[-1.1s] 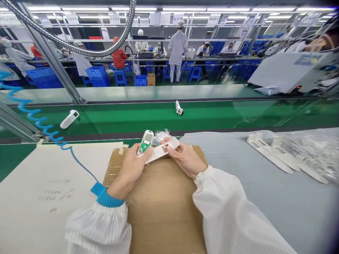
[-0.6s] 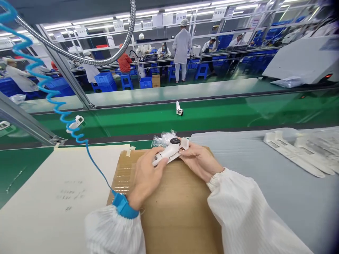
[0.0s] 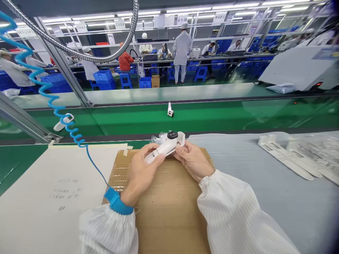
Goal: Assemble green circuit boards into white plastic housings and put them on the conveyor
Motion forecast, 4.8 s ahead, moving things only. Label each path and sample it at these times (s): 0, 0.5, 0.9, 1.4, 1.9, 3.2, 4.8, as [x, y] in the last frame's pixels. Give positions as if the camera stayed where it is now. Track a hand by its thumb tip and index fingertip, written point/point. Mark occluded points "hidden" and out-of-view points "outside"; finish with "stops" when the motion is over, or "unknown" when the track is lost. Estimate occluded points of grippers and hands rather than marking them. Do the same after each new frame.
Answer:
white housing with green circuit board: [163, 147] [176, 151] [168, 150] [161, 153] [120, 119] [104, 121] [104, 121]
white plastic front cover: [169, 149] [177, 155] [169, 153] [162, 157] [121, 118] [105, 121] [105, 121]
white housing with green circuit board: [170, 110] [170, 110] [170, 110] [170, 110] [170, 110] [171, 156] [144, 146]
left hand: [164, 154]/[160, 147] [176, 165]/[174, 152] [171, 159]/[165, 146] [174, 160]/[171, 145] [122, 125]/[119, 119] [175, 154]/[169, 147] [148, 147]/[149, 151]
right hand: [175, 145]/[171, 139] [189, 134]/[176, 143] [178, 138]/[170, 144] [172, 143]/[164, 146] [174, 143]/[168, 144] [170, 146]/[167, 146] [204, 149]/[200, 149]

